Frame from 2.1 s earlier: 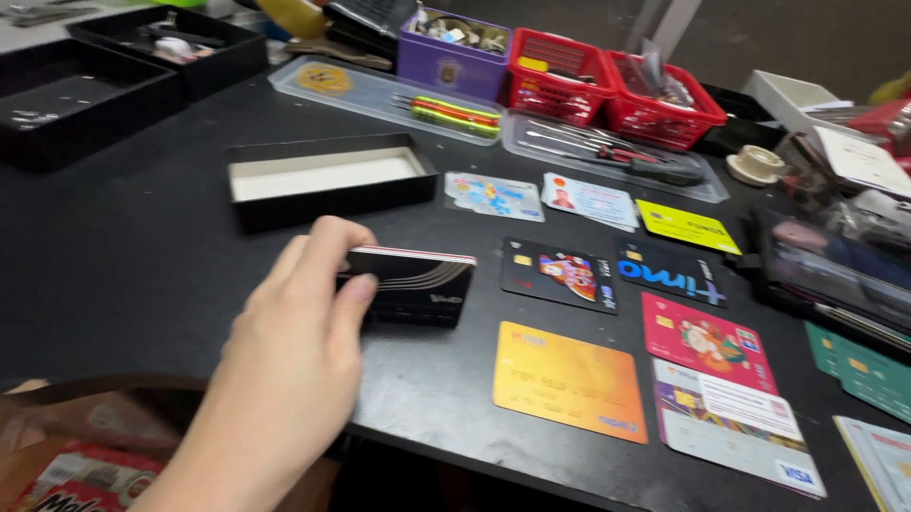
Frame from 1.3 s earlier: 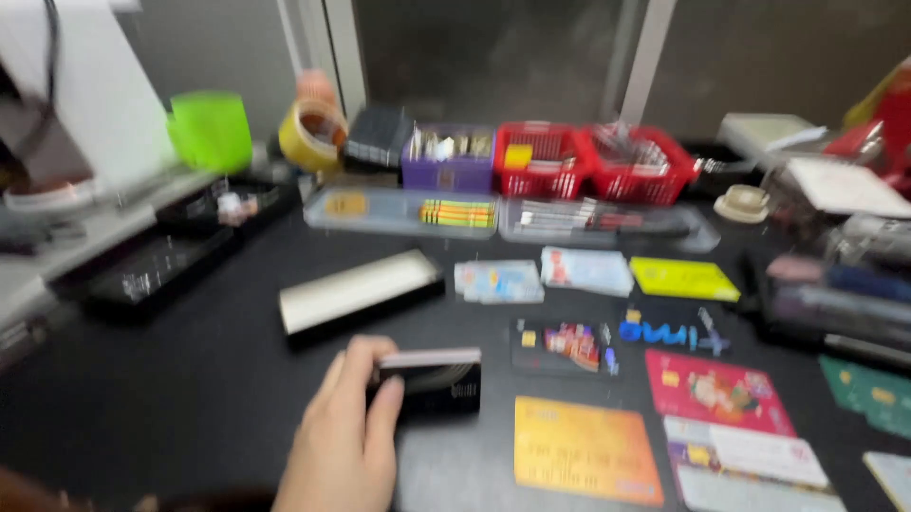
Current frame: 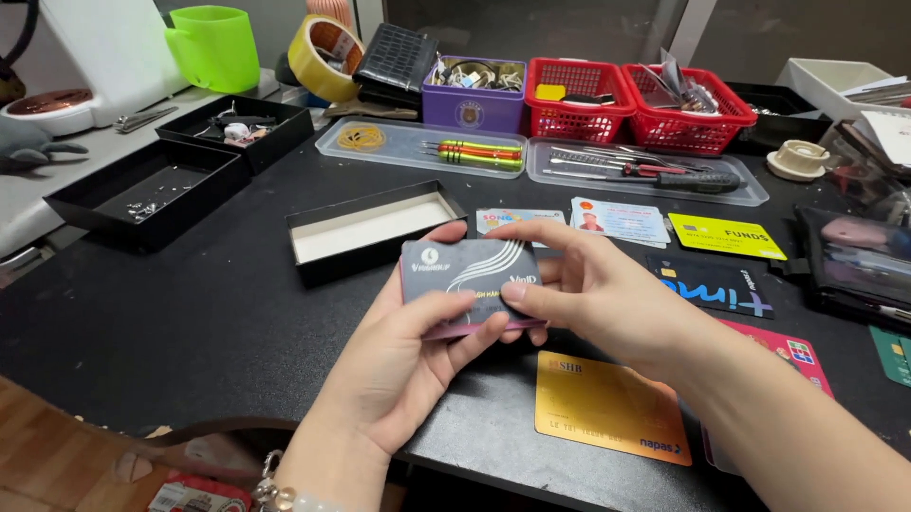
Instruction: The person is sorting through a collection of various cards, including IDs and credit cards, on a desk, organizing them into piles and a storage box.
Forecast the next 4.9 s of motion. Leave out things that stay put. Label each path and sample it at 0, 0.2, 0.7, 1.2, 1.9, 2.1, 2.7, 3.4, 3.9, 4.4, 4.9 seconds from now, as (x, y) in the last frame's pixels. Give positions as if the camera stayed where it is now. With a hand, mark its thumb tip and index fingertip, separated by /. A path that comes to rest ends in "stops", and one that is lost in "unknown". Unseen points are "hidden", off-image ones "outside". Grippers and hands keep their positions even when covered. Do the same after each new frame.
dark VinID card: (470, 282) (464, 301) (450, 325) (433, 357) stops
ID card with reddish portrait: (618, 220) (618, 220) (617, 226) (620, 214) (424, 173) (415, 211) (410, 230) (428, 181) (406, 192) (405, 204) (409, 226)
red and purple name card: hidden hidden (467, 363) (439, 311) stops
left hand: (475, 294)/(464, 231) (450, 273)/(453, 259) (434, 297)/(426, 287) (387, 258)/(393, 232) (351, 262)/(373, 258) (351, 261)/(374, 256) (349, 265)/(341, 220) (344, 264)/(359, 237) (345, 263)/(360, 236) (347, 264)/(361, 236) (346, 281)/(344, 253)
right hand: (506, 294)/(483, 239) (511, 298)/(481, 247) (637, 248)/(635, 214) (634, 244)/(633, 191) (441, 156)/(436, 147) (431, 194)/(423, 188) (422, 218)/(417, 211) (449, 180)/(437, 171) (428, 184)/(421, 169) (423, 189)/(417, 170) (422, 214)/(411, 196)

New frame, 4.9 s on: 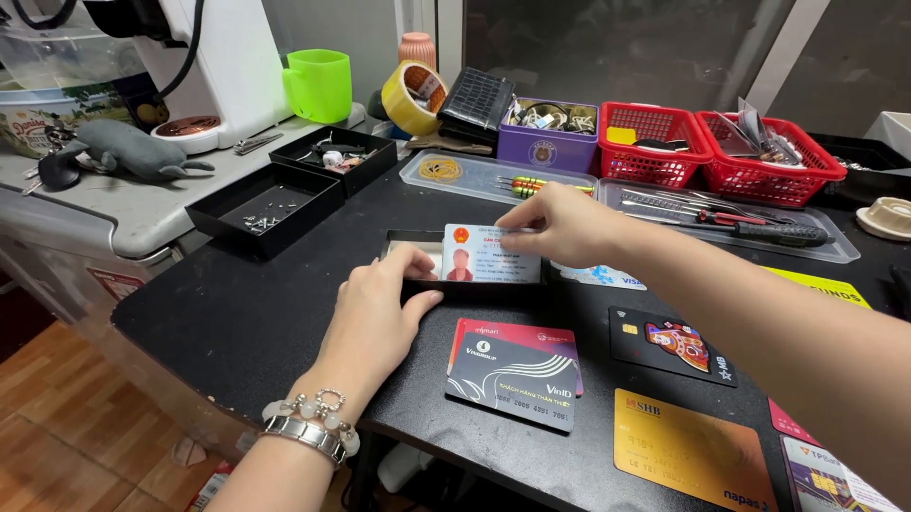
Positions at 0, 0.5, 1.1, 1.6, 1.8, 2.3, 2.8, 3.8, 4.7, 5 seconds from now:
dark VinID card: (511, 380) (511, 380) (511, 380) (511, 380) (511, 380) (511, 380) (511, 380) (529, 303) (520, 266) (529, 254)
ID card with reddish portrait: (491, 253) (489, 248) (486, 255) (487, 263) (489, 264) (489, 268) (507, 271) stops
red and purple name card: (517, 334) (517, 334) (517, 334) (517, 334) (517, 334) (517, 334) (517, 334) (510, 346) (485, 316) (494, 309)
left hand: (430, 299)/(430, 272) (426, 303)/(423, 297) (424, 304)/(424, 301) (426, 302)/(426, 300) (426, 303)/(426, 301) (428, 303)/(427, 301) (430, 297)/(426, 289) (465, 310)/(444, 279) (491, 304)/(511, 284) (498, 301)/(500, 279)
right hand: (502, 243)/(491, 225) (504, 229)/(491, 214) (504, 237)/(509, 238) (504, 245)/(508, 239) (502, 252)/(509, 242) (504, 251)/(515, 255) (526, 279)/(516, 271) (549, 339)/(530, 273) (558, 264)/(557, 257) (567, 266)/(573, 247)

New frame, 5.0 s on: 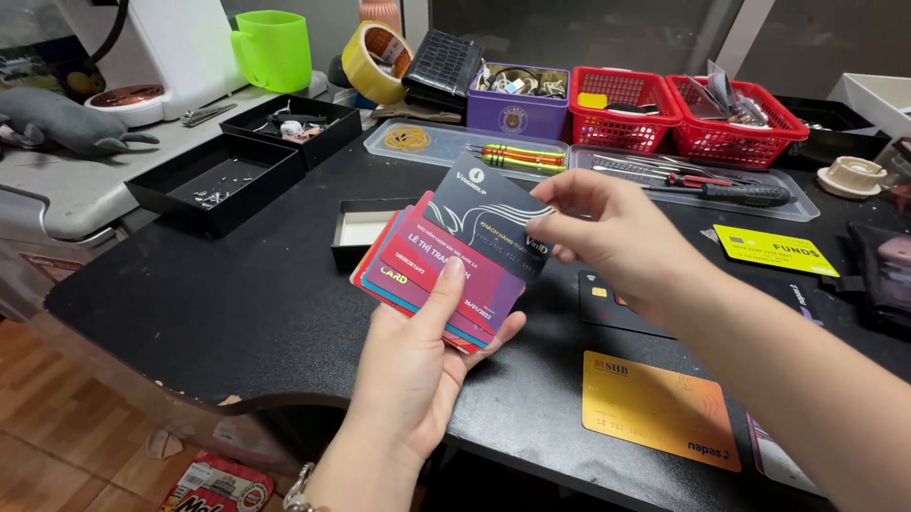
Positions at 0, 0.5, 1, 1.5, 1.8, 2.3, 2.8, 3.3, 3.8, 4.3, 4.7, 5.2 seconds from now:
dark VinID card: (491, 216) (520, 209) (526, 186) (527, 201) (535, 198) (520, 207) (536, 200) (596, 199) (604, 199) stops
colorful GSTAR card: hidden hidden hidden hidden (459, 327) (417, 291) (433, 270) (399, 195) (425, 181) (443, 203) (461, 229) (474, 237)
red festive JCB card: hidden hidden (387, 298) (394, 294) (415, 291) (434, 269) (472, 250) (517, 240) (522, 244) (524, 244) (519, 245) (513, 243)
blue L.POINT card: (399, 297) (405, 286) (415, 284) (429, 278) (450, 262) (472, 255) (493, 238) (534, 223) stops
purple membership card: (406, 282) (440, 281) (448, 265) (460, 243) (475, 236) (485, 246) (509, 232) (554, 219) (568, 217) stops
red and purple name card: (453, 270) (477, 247) (481, 232) (502, 236) (508, 238) (495, 244) (516, 229) (564, 217) (578, 215) stops
left hand: (455, 261)/(460, 241) (454, 284)/(470, 248) (467, 268)/(462, 247) (465, 273)/(471, 250) (460, 269)/(473, 249) (466, 261)/(477, 257) (453, 266)/(469, 254) (380, 206)/(362, 166) (386, 171)/(387, 163) (408, 208)/(398, 203) (423, 235)/(406, 231) (446, 208)/(441, 215)
right hand: (529, 227)/(535, 206) (539, 224)/(558, 204) (549, 207)/(568, 185) (555, 217)/(569, 193) (559, 214)/(577, 189) (547, 218)/(560, 192) (562, 219)/(579, 190) (606, 210)/(630, 187) (619, 209)/(644, 190) (622, 211)/(649, 194) (621, 212)/(646, 196) (622, 217)/(644, 202)

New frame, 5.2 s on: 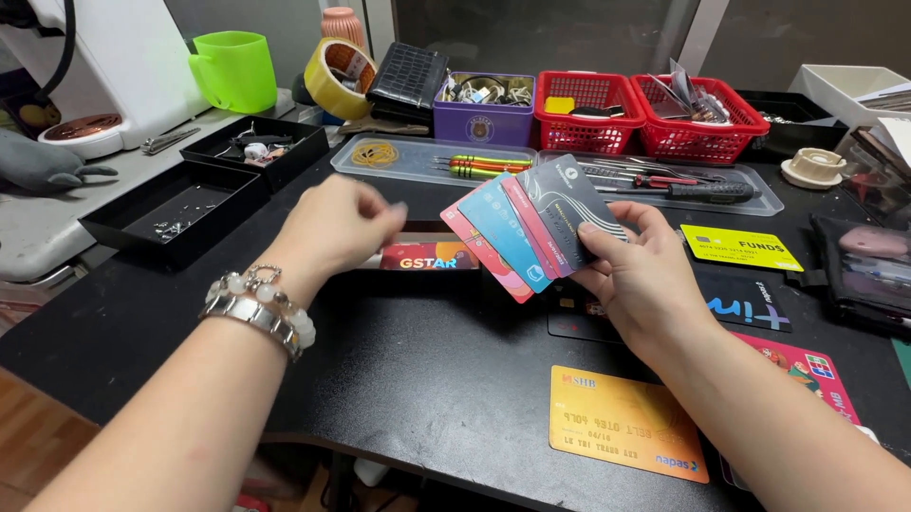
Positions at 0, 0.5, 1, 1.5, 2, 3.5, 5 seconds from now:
dark VinID card: (572, 210) (597, 204) (600, 204) (594, 204) (601, 193) (586, 210) (560, 199)
red festive JCB card: (487, 253) (447, 226) (426, 238) (429, 253) (401, 355) (434, 365) (434, 365)
blue L.POINT card: (507, 233) (532, 224) (531, 222) (528, 223) (520, 223) (386, 234) (443, 259)
purple membership card: (534, 228) (554, 221) (555, 220) (552, 220) hidden (546, 232) (442, 184)
red and purple name card: (545, 226) (566, 220) (565, 218) (563, 218) (561, 213) (561, 230) (489, 227)
left hand: (410, 225)/(407, 232) (404, 204)/(400, 196) (386, 238)/(382, 235) (381, 260)/(378, 261) (357, 329)/(352, 337) (349, 233)/(350, 236) (467, 198)/(448, 207)
right hand: (587, 224)/(609, 207) (605, 216)/(632, 200) (606, 217)/(633, 202) (607, 217)/(632, 201) (612, 212)/(641, 198) (600, 220)/(618, 206) (571, 213)/(557, 215)

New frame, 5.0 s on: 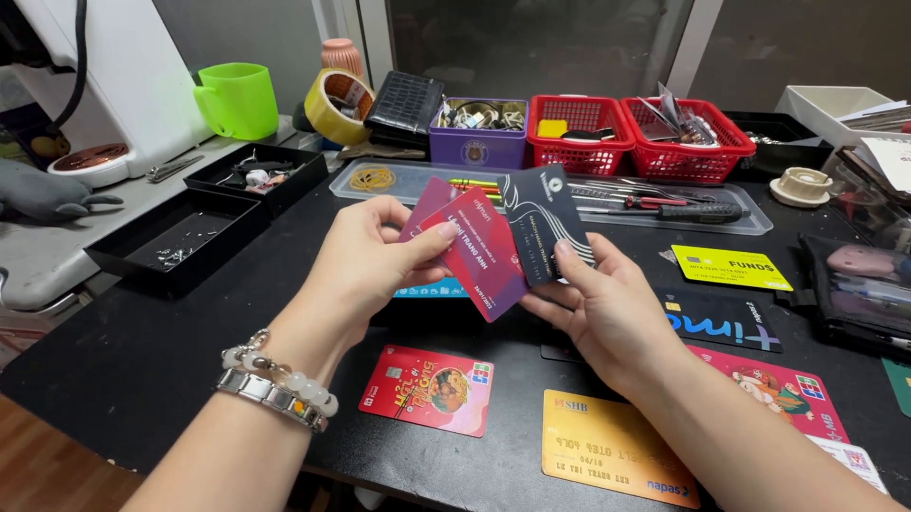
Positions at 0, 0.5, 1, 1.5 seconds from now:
dark VinID card: (547, 225) (583, 211) stops
purple membership card: (431, 213) (440, 217) (419, 229) (436, 281)
red and purple name card: (478, 253) (514, 239) (523, 237) (516, 241)
left hand: (455, 226)/(438, 235) (403, 195)/(418, 227) (374, 211)/(382, 223) (393, 276)/(391, 293)
right hand: (557, 239)/(545, 240) (592, 228)/(588, 219) (605, 226)/(599, 219) (598, 232)/(595, 224)

